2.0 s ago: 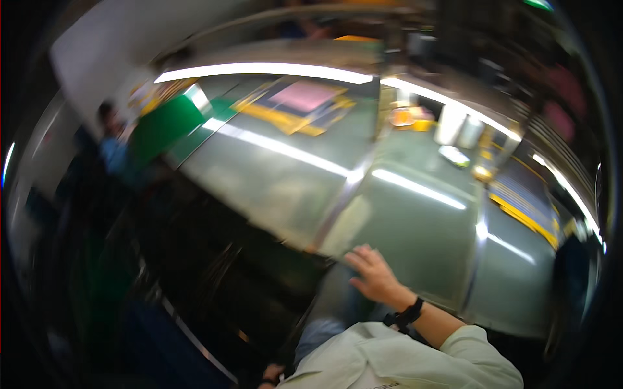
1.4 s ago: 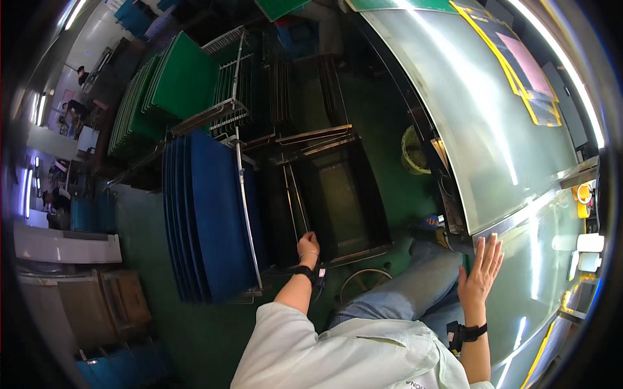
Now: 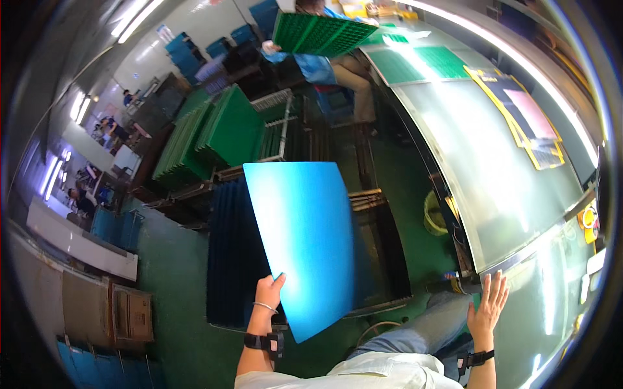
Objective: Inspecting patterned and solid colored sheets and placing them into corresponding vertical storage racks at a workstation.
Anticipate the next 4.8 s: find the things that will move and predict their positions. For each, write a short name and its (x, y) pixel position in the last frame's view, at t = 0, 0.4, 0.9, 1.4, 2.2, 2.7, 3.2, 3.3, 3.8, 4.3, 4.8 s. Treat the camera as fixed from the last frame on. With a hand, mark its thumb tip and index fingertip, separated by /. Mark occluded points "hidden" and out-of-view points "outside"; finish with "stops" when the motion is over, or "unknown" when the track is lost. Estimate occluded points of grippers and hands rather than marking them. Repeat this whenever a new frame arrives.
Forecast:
blue coated sheet: (304, 243) (357, 249) (504, 267) (516, 301) (532, 339) (529, 345) (533, 350) stops
left hand: (284, 275)/(279, 288) (301, 276)/(308, 277) (407, 276)/(412, 275) (440, 272)/(447, 280) (475, 313)/(468, 321) (470, 303)/(465, 307) (470, 308)/(462, 316) (471, 308)/(461, 316) (469, 318)/(459, 326) (466, 334)/(445, 342) (480, 381)/(482, 378)
right hand: (478, 307)/(492, 275) (476, 329)/(496, 306) (477, 340)/(471, 331) (505, 362)/(507, 355) unknown

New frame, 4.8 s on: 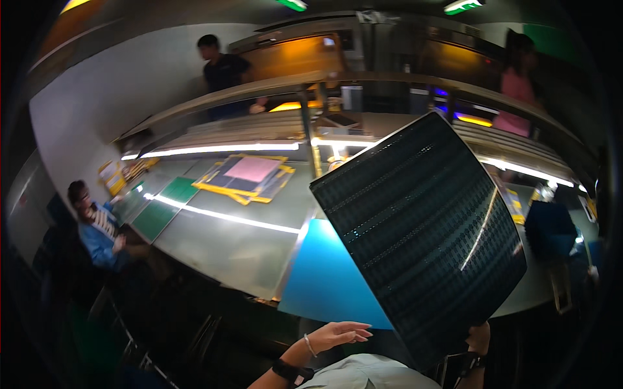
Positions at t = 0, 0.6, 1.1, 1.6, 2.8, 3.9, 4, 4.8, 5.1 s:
blue coated sheet: (423, 233) (230, 267) (216, 276) (211, 276) (212, 275) (210, 264) (207, 262) (257, 256) (257, 256)
transparent film with black leaf-like pattern: (423, 233) (233, 266) (218, 277) (216, 278) (204, 275) (238, 239) (240, 240) (375, 285) (384, 276)
left hand: (354, 332)/(367, 325) (233, 307)/(235, 301) (207, 310)/(213, 312) (189, 316)/(208, 314) (221, 312)/(226, 308) (218, 297)/(217, 298) (214, 298)/(213, 297) (268, 317)/(266, 319) (281, 307)/(279, 306)
right hand: (461, 327)/(466, 315) (304, 293)/(302, 294) (253, 344)/(245, 324) (252, 339)/(248, 332) (249, 325)/(247, 322) (333, 252)/(321, 248) (347, 261)/(334, 256) (443, 332)/(443, 331) (451, 325)/(453, 326)

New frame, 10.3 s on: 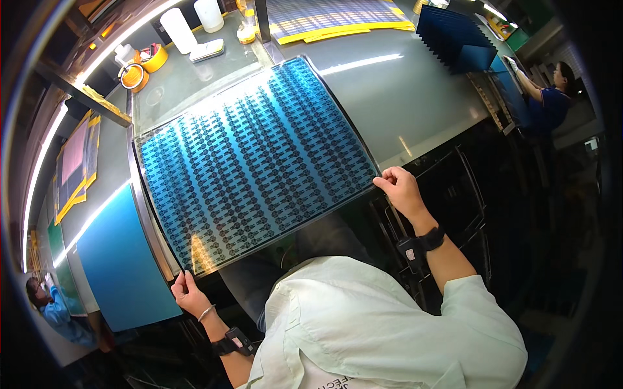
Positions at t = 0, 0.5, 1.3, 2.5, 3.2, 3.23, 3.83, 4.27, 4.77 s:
transparent film with black leaf-like pattern: (255, 167) (254, 168) (248, 165) (242, 164) (248, 165) (248, 164) (251, 163) (249, 163) (246, 160)
left hand: (185, 272)/(183, 272) (185, 273)/(182, 273) (182, 275)/(181, 272) (195, 272)/(187, 270) (195, 276)/(182, 266) (195, 277)/(182, 265) (162, 152)/(148, 148) (161, 154)/(149, 147) (176, 180)/(149, 181)
right hand: (378, 180)/(386, 181) (375, 179)/(383, 180) (373, 162)/(380, 165) (381, 164)/(388, 164) (322, 90)/(311, 79) (313, 79)/(304, 70) (307, 74)/(299, 59) (308, 74)/(300, 59) (391, 198)/(388, 174)

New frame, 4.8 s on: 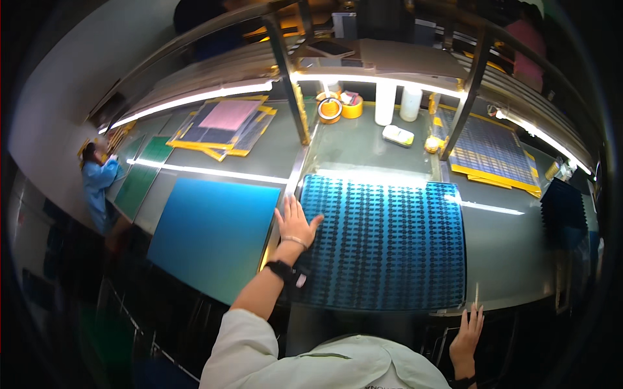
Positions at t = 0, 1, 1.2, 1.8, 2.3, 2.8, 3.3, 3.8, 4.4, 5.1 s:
blue coated sheet: (382, 243) (408, 196) (389, 230) (363, 259) stops
blue coated sheet: (214, 233) (212, 237) (204, 245) (184, 201) (193, 271) (218, 276) (155, 309) (169, 370) (194, 339) (199, 329)
transparent film with black ladder-like pattern: hidden hidden hidden hidden (189, 274) (181, 271) (156, 197) (275, 230) (366, 247) (369, 238)
left hand: (320, 218)/(296, 201) (203, 273)/(208, 269) (196, 279)/(196, 273) (188, 281)/(192, 270) (185, 310)/(195, 284) (202, 293)/(208, 281) (160, 347)/(159, 343) (177, 375)/(174, 372) (229, 347)/(225, 348) (234, 339)/(227, 338)
right hand: (456, 330)/(466, 311) (488, 128)/(482, 120) (445, 173)/(447, 170) (250, 160)/(247, 154) (250, 327)/(233, 308) (229, 296)/(232, 293) (198, 124)/(202, 126) (469, 262)/(453, 243) (430, 301)/(421, 293) (433, 299)/(423, 290)

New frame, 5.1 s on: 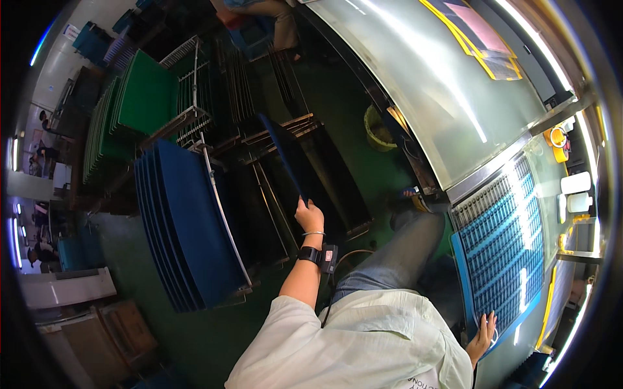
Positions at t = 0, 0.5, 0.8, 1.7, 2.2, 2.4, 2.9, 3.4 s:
blue coated sheet: (285, 160) (296, 152) hidden hidden hidden hidden hidden hidden
transparent film with black ladder-like pattern: (501, 243) (502, 241) (504, 240) (494, 284) (501, 287) (501, 286) (500, 287) (510, 282)
left hand: (309, 199)/(303, 192) (310, 187)/(303, 180) (331, 177)/(316, 174) (423, 220)/(423, 216) (436, 219)/(436, 211) (435, 220)/(434, 212) (435, 220)/(436, 213) (457, 227)/(461, 221)
right hand: (484, 329)/(485, 316) (484, 329)/(486, 317) (496, 336)/(500, 322) (451, 363)/(450, 362) (465, 363)/(463, 366) stops

